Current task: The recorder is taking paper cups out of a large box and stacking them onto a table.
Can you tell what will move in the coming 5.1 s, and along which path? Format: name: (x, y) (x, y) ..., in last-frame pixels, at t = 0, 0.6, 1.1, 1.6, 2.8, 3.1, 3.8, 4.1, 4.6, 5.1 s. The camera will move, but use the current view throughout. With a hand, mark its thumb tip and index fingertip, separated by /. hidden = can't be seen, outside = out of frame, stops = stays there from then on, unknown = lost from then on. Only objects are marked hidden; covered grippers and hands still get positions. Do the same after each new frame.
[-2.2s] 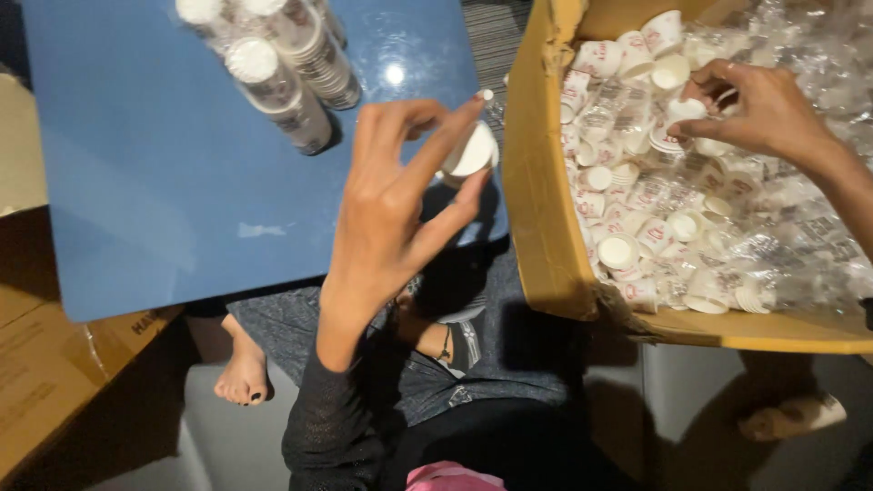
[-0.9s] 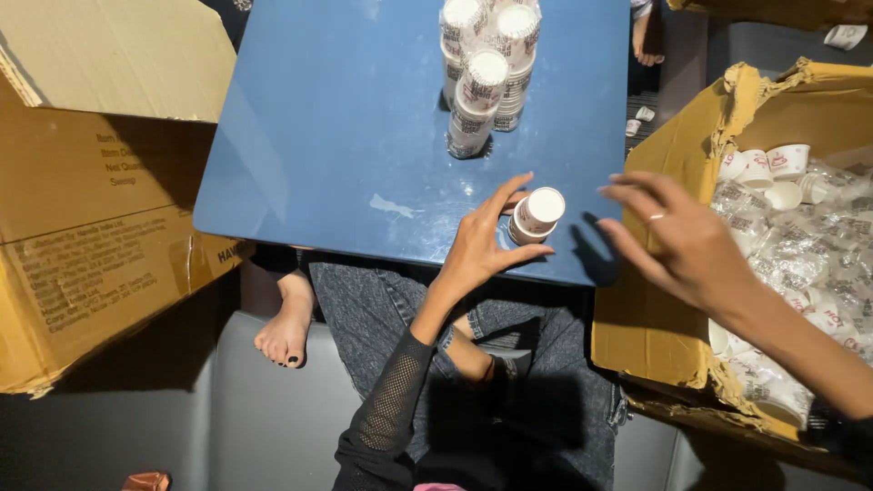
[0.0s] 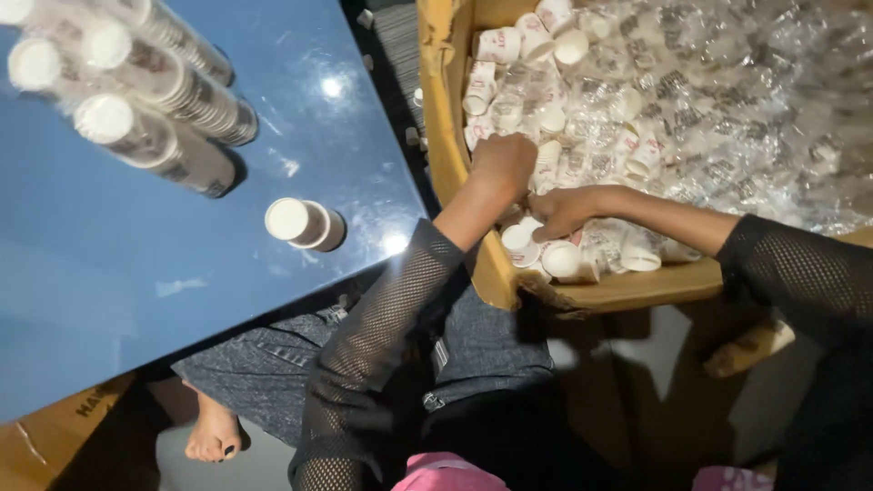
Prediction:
stack of white paper cups: (310, 225) (310, 225) (310, 225) (310, 225) (314, 245) (321, 239) (303, 227) stops
nested white cups with red print: hidden hidden hidden (508, 136) (317, 233) (325, 223) hidden hidden hidden hidden
nested white cups with red print: hidden (586, 180) (571, 146) (573, 130) (537, 119) (315, 192) (285, 222) stops
left hand: (515, 172)/(518, 161) (509, 215)/(512, 210) (521, 201)/(534, 186) (518, 170)/(494, 92) (342, 250)/(305, 210) (352, 249)/(316, 203) (275, 312)/(247, 294) (537, 244)/(546, 230) (519, 189)/(519, 180) (515, 200)/(517, 193)
right hand: (537, 242)/(543, 227) (580, 194)/(576, 165) (561, 159)/(575, 117) (567, 151)/(576, 103) (541, 111)/(537, 95) (326, 207)/(318, 165) (536, 84)/(541, 74) (570, 168)/(569, 150) (552, 205)/(545, 187) (551, 209)/(560, 181)

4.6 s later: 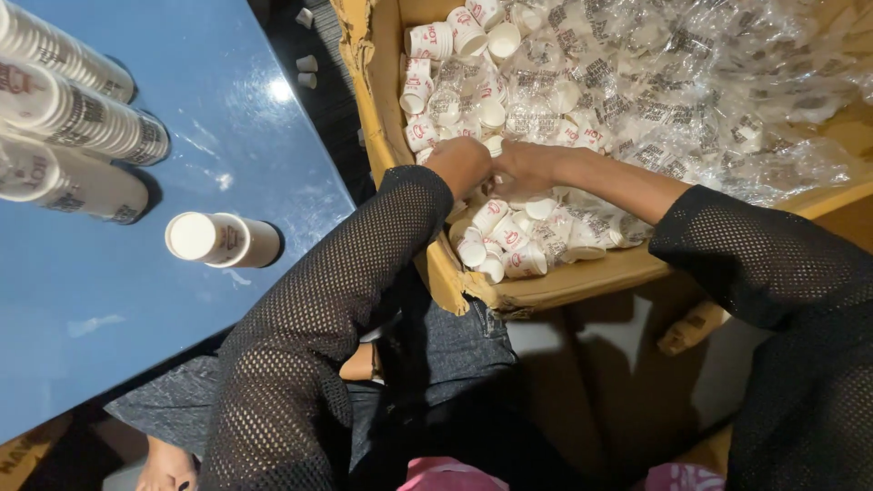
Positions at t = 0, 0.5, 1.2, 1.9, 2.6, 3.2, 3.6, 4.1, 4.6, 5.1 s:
stack of white paper cups: (232, 241) (232, 241) (232, 241) (220, 258) (207, 278) (232, 246) (234, 251) (214, 258) stops
nested white cups with red print: hidden hidden (474, 170) (105, 241) (175, 264) hidden hidden hidden hidden hidden
white paper cup with red print: hidden hidden hidden (500, 127) (180, 223) (174, 254) (207, 250) (180, 257) stops
left hand: (469, 183)/(469, 174) (466, 194)/(468, 187) (471, 170)/(477, 136) (156, 272)/(61, 222) (205, 273)/(150, 220) (249, 264)/(199, 223) (254, 271)/(133, 218) (398, 296)/(400, 282) (452, 199)/(454, 188) (495, 164)/(433, 78)
right hand: (499, 195)/(492, 179) (498, 200)/(504, 171) (482, 209)/(481, 175) (491, 148)/(494, 114) (218, 244)/(171, 172) (221, 273)/(164, 212) (271, 237)/(217, 180) (505, 161)/(522, 159) (499, 200)/(519, 192) (483, 142)/(465, 88)

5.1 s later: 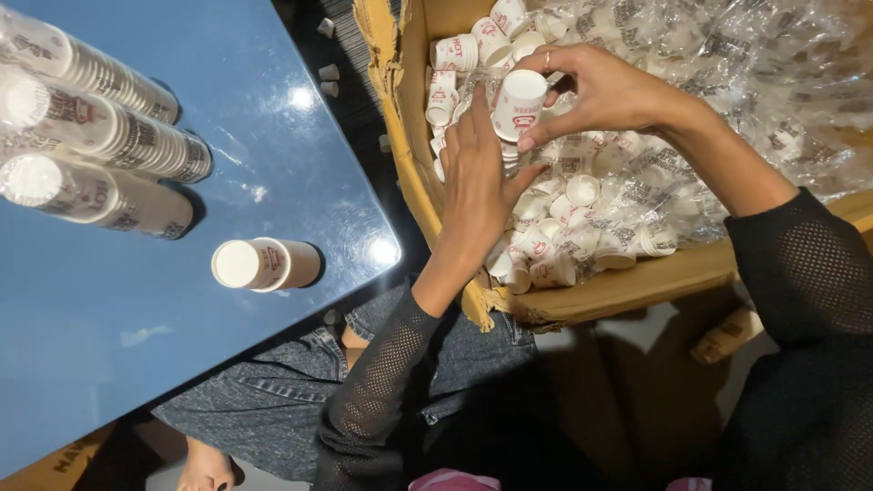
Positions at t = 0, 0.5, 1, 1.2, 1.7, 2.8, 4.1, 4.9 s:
stack of white paper cups: (274, 265) (274, 265) (274, 265) (274, 265) (274, 265) (288, 269) (307, 265) (283, 259)
nested white cups with red print: (520, 105) (518, 109) (499, 108) (500, 108) (505, 109) (274, 259) hidden hidden
white paper cup with red print: hidden hidden hidden hidden (547, 109) (471, 200) (296, 256) (258, 258)
left hand: (538, 171)/(480, 88) (532, 148)/(491, 78) (507, 137)/(473, 89) (508, 139)/(476, 92) (517, 136)/(484, 101) (312, 256)/(243, 242) (341, 262)/(279, 242) (514, 279)/(501, 289)
right hand: (528, 149)/(510, 96) (513, 146)/(508, 108) (546, 199)/(529, 172) (542, 195)/(532, 177) (550, 138)/(537, 77) (480, 217)/(478, 148) (616, 189)/(606, 203) (636, 60)/(680, 83)

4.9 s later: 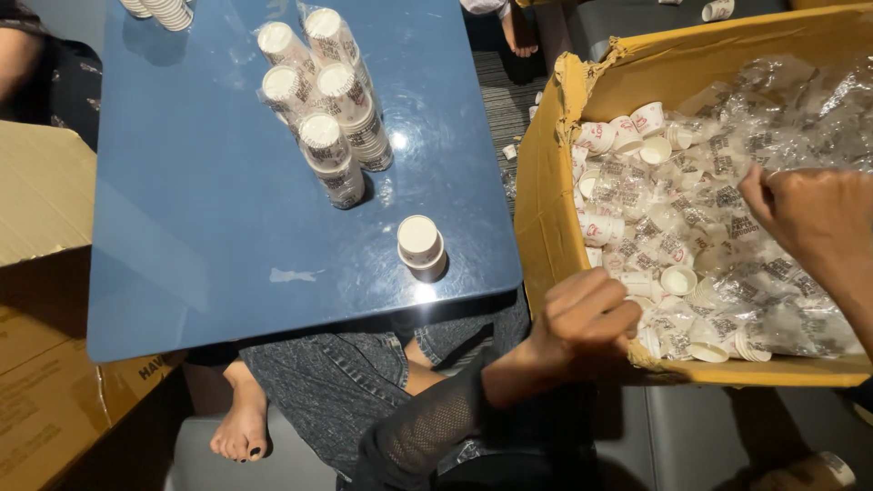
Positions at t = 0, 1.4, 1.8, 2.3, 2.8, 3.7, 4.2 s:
nested white cups with red print: (602, 228) (602, 228) (607, 220) (603, 215) stops
left hand: (626, 322)/(616, 325) (730, 336)/(684, 326) (607, 257)/(607, 256) (589, 245)/(590, 242) (593, 254)/(594, 242) (600, 250)/(601, 243) (604, 254)/(604, 235)
right hand: (748, 191)/(782, 221) (780, 182)/(785, 196) (732, 304)/(777, 267) (629, 272)/(637, 266) (596, 286)/(599, 264) (588, 281)/(582, 250) (613, 273)/(606, 253)

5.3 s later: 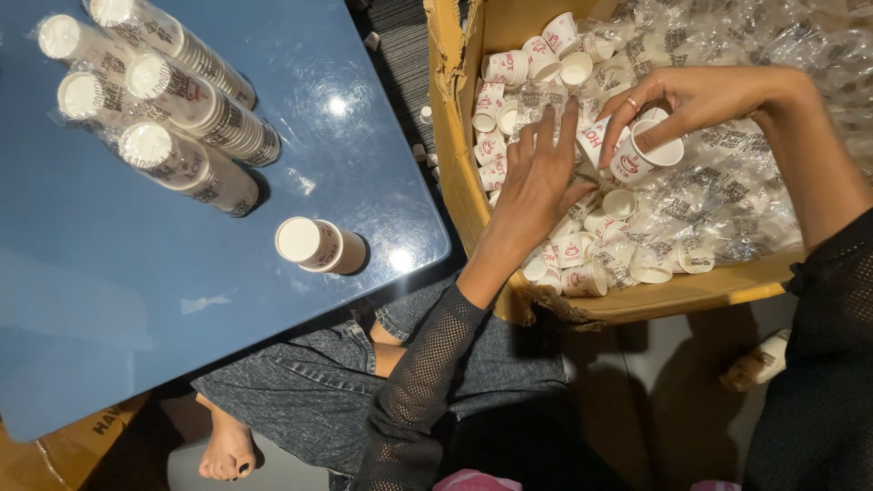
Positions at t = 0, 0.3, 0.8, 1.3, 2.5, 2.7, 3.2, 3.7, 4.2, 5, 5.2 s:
stack of white paper cups: (325, 247) (325, 247) (305, 262) (281, 280) (162, 332) (162, 332) (162, 332) (162, 332) (232, 279) (277, 236) (295, 229)
nested white cups with red print: (596, 140) (591, 144) (249, 310) (255, 273) (216, 272) (216, 272) (216, 272) hidden hidden hidden hidden
white paper cup printed HOT: (644, 147) (658, 153) (658, 56) (648, 79) (577, 179) (512, 211) (447, 226) (234, 213) (281, 198) (311, 190) (329, 190)
small white paper cup printed HOT: hidden (658, 124) (672, 89) (663, 104) (597, 210) (546, 238) (518, 227) (456, 228) (462, 192) (448, 177) (423, 183)
left hand: (572, 187)/(568, 103) (588, 179)/(586, 121) (383, 251)/(290, 232) (329, 245)/(268, 235) (383, 271)/(295, 251) (471, 322)/(391, 265) (441, 288)/(387, 253) (289, 212)/(181, 168) (332, 190)/(250, 153) (356, 196)/(304, 169) (359, 202)/(308, 178)
right hand: (640, 150)/(606, 156) (665, 147)/(619, 160) (649, 64)/(633, 74) (643, 88)/(621, 82) (560, 213)/(535, 199) (510, 232)/(491, 227) (481, 202)/(464, 211) (455, 258)/(433, 231) (455, 165)/(437, 202) (444, 138)/(423, 165) (423, 150)/(408, 156)

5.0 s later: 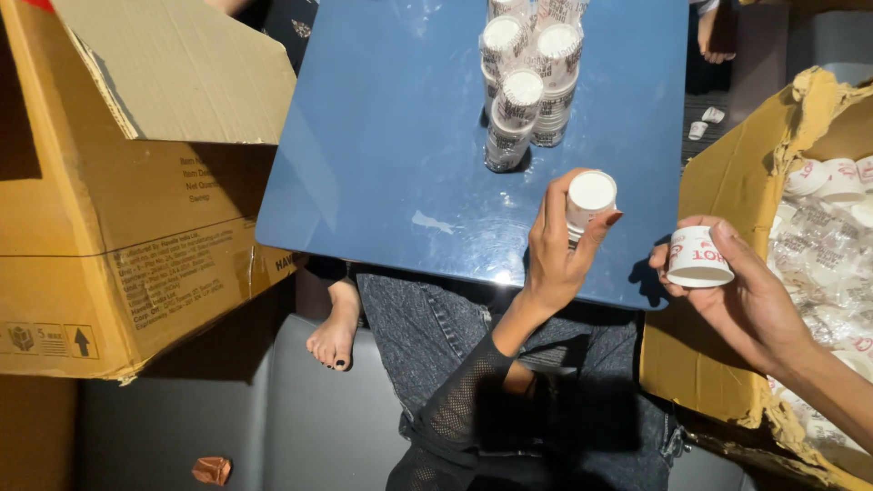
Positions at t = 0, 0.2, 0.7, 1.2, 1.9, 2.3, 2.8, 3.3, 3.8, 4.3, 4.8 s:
stack of white paper cups: (585, 218) (591, 220) (595, 217) (578, 197) (537, 166) (579, 230) (582, 230) (549, 233) (574, 240) (574, 240) (567, 239)
small white paper cup printed HOT: (698, 256) (681, 248) (631, 205) (583, 181) (533, 153) (560, 219) (602, 214) (591, 226) (615, 233) stops
left hand: (627, 224)/(598, 180) (618, 230)/(585, 188) (614, 230)/(592, 188) (594, 217)/(571, 163) (562, 185)/(520, 144) (583, 242)/(549, 203) (561, 257)/(551, 199) (516, 267)/(504, 213) (538, 269)/(524, 226) (534, 266)/(523, 225) (531, 261)/(529, 222)
right hand: (724, 224)/(678, 234) (712, 223)/(679, 219) (635, 227)/(656, 168) (609, 246)/(609, 183) (626, 269)/(609, 238) outside (592, 306)/(632, 245) (554, 261)/(562, 215) (530, 275)/(550, 226) (537, 271)/(558, 227) (541, 267)/(554, 225)

